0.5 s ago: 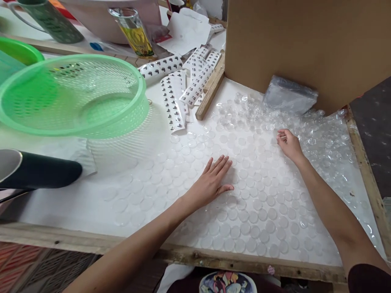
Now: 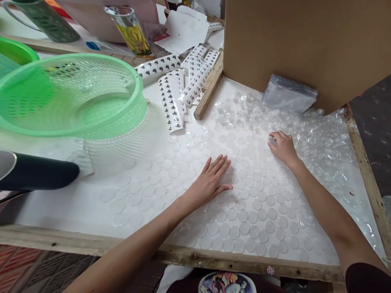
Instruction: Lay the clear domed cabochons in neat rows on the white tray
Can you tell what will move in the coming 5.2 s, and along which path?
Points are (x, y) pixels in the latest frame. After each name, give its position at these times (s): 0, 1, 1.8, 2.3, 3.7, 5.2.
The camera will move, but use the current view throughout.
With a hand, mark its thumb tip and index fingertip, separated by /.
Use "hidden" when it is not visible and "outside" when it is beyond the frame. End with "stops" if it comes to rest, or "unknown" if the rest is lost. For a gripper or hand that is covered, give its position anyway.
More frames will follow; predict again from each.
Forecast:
clear domed cabochon: (272, 140) (283, 140) (280, 155) (285, 163) hidden hidden
right hand: (269, 143)/(267, 137) (281, 145)/(280, 137) (278, 157)/(274, 152) (283, 164)/(280, 159) (239, 180)/(238, 158) (177, 130)/(172, 114)

